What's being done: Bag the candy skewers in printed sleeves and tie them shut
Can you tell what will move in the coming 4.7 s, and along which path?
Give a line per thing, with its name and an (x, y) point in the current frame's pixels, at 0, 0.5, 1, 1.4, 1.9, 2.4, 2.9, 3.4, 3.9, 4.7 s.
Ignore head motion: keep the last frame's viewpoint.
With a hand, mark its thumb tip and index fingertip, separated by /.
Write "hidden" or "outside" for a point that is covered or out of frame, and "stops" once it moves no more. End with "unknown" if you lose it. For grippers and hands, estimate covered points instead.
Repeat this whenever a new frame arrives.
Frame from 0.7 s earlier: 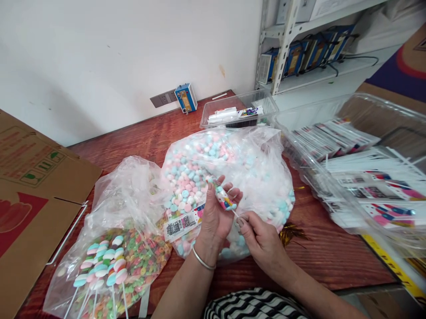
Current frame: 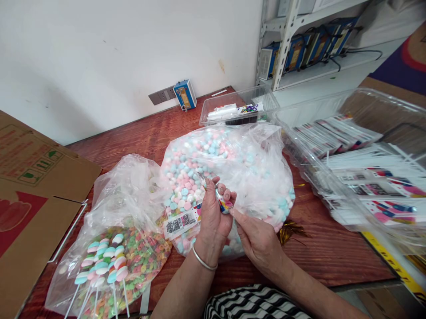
pastel candy skewer: (221, 199) (222, 197) (221, 198) (225, 195) (222, 197) (224, 197) (223, 187) (220, 199) (232, 171) (231, 177)
clear printed sleeve: (216, 192) (217, 190) (213, 191) (220, 191) (212, 186) (214, 185) (216, 181) (211, 186) (230, 167) (227, 174)
left hand: (210, 178)/(218, 179) (211, 180)/(218, 181) (211, 177)/(218, 179) (218, 181)/(224, 179) (215, 179)/(221, 182) (223, 181)/(227, 183) (218, 183)/(228, 177) (216, 173)/(219, 171) (240, 194)/(226, 185) (240, 199)/(244, 200)
right hand: (239, 225)/(228, 208) (240, 221)/(236, 207) (240, 226)/(229, 210) (243, 213)/(231, 201) (243, 223)/(230, 205) (242, 217)/(234, 203) (247, 215)/(241, 217) (240, 223)/(235, 226) (245, 205)/(242, 202) (246, 211)/(242, 205)

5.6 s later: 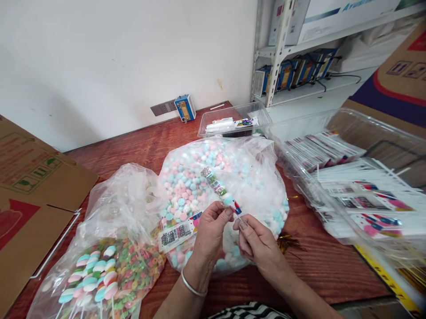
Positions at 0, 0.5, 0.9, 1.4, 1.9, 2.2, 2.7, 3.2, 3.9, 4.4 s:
pastel candy skewer: (222, 191) (216, 195) (217, 196) (221, 194) (224, 195) (224, 195) (231, 199) (247, 215) (257, 222) (278, 230)
clear printed sleeve: (219, 188) (214, 192) (214, 194) (220, 191) (223, 191) (222, 191) (230, 196) (245, 210) (257, 219) (281, 229)
left hand: (234, 209)/(233, 211) (229, 209)/(234, 208) (237, 211)/(238, 208) (232, 210)/(236, 206) (232, 210)/(232, 211) (235, 211)/(238, 211) (238, 217)/(241, 210) (262, 243)/(262, 232) (256, 235)/(257, 239) (255, 237)/(260, 238)
right hand: (242, 220)/(234, 228) (236, 221)/(234, 232) (241, 212)/(237, 211) (234, 214)/(232, 220) (235, 231)/(236, 246) (238, 228)/(239, 242) (243, 216)/(243, 225) (266, 238)/(259, 244) (298, 256)/(296, 261) (282, 246)/(282, 258)

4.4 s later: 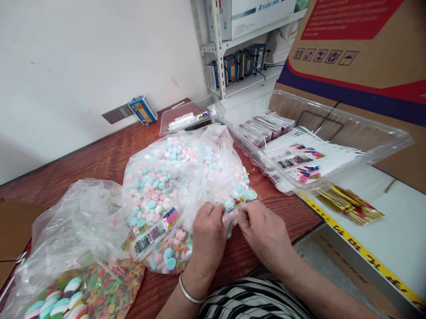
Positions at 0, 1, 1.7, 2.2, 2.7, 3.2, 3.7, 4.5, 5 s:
pastel candy skewer: (238, 199) (218, 186) (220, 188) (216, 187) (217, 186) (228, 187) (235, 184) (235, 192) (237, 193)
clear printed sleeve: (240, 198) (219, 183) (221, 184) (216, 184) (217, 184) (229, 184) (237, 181) (238, 189) (239, 190)
left hand: (222, 212)/(227, 212) (219, 206)/(216, 207) (218, 206)/(218, 206) (222, 208)/(220, 209) (220, 208)/(220, 209) (219, 206)/(220, 204) (226, 215)/(231, 206) (216, 211)/(222, 211) (216, 210)/(213, 198)
right hand: (242, 211)/(244, 221) (222, 206)/(223, 209) (220, 210)/(217, 209) (225, 207)/(225, 213) (223, 207)/(224, 214) (223, 207)/(231, 212) (230, 207)/(233, 212) (226, 210)/(228, 221) (226, 207)/(230, 218)

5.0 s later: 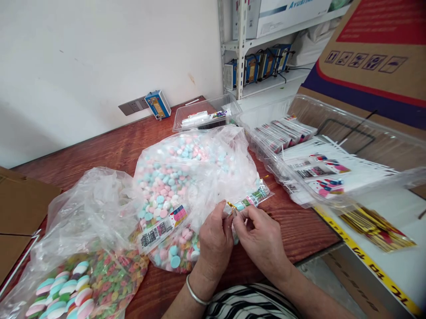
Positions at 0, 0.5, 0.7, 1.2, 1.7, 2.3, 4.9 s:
pastel candy skewer: (250, 199) (245, 196) (234, 188) (237, 193) (228, 189) (220, 185) hidden
clear printed sleeve: (253, 197) (247, 193) (234, 185) (238, 189) (228, 185) (220, 181) hidden
clear printed sleeve: (162, 228) (162, 228) (162, 228) (162, 228) (162, 228) (162, 228) (151, 235)
left hand: (227, 215)/(225, 202) (226, 213)/(230, 207) (228, 207)/(228, 212) (231, 214)/(233, 210) (226, 210)/(226, 210) (225, 209)/(223, 207) outside/(178, 298)
right hand: (238, 213)/(241, 225) (235, 214)/(238, 225) (233, 212)/(235, 219) (236, 211)/(238, 220) (230, 211)/(231, 218) (229, 213)/(226, 209) (170, 216)/(170, 221)

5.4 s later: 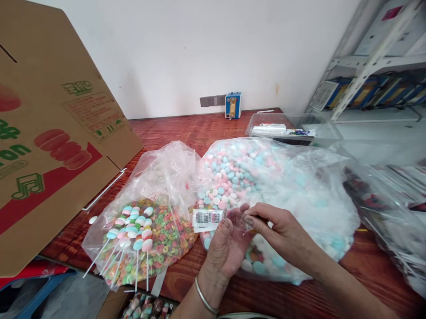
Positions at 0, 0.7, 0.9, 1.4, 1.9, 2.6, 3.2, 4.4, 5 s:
clear printed sleeve: (223, 218) (238, 220) (238, 221) (236, 220) (234, 221) (239, 219) (239, 221) (233, 219) (225, 217)
pastel candy skewer: hidden hidden hidden hidden hidden hidden hidden (114, 240) (262, 210)
left hand: (229, 217)/(235, 211) (241, 213)/(239, 220) (239, 210)/(236, 218) (227, 207)/(229, 218) (239, 215)/(234, 216) (239, 209)/(241, 215) (240, 212)/(243, 214) (244, 209)/(244, 222) (239, 209)/(244, 212)
right hand: (247, 217)/(246, 226) (258, 218)/(266, 240) (257, 222)/(265, 244) (266, 233)/(257, 227) (256, 233)/(252, 236) (270, 239)/(263, 233) (263, 241)/(259, 229) (104, 247)/(101, 271) (298, 246)/(278, 236)

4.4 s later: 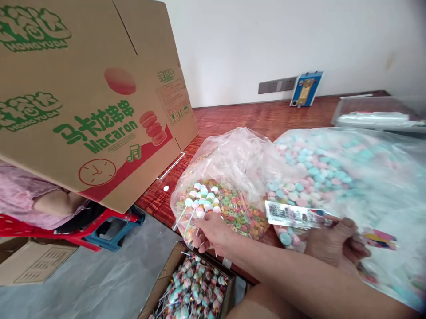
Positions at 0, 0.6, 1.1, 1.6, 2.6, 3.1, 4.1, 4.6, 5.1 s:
clear printed sleeve: (326, 222) (317, 216) (354, 218) (368, 220) (380, 217) (386, 209) (382, 202) (402, 209) outside
pastel candy skewer: (201, 207) (424, 222) outside outside outside outside outside outside outside
left hand: (355, 213)/(352, 230) (344, 212)/(348, 217) (372, 210)/(358, 214) (402, 218)/(372, 217) (395, 211)/(399, 219) (392, 202)/(421, 223) (401, 191)/(391, 190) outside outside
right hand: (195, 211)/(194, 230) outside outside outside outside outside outside outside outside

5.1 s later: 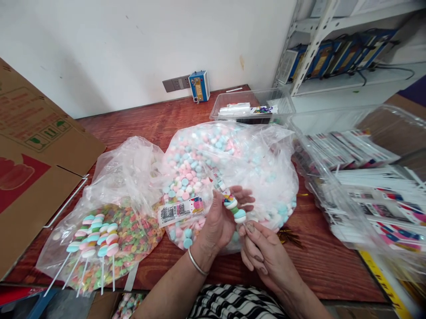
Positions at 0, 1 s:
left hand: (217, 186)/(237, 189) (221, 182)/(224, 183)
right hand: (247, 223)/(241, 235) (252, 234)/(247, 231)

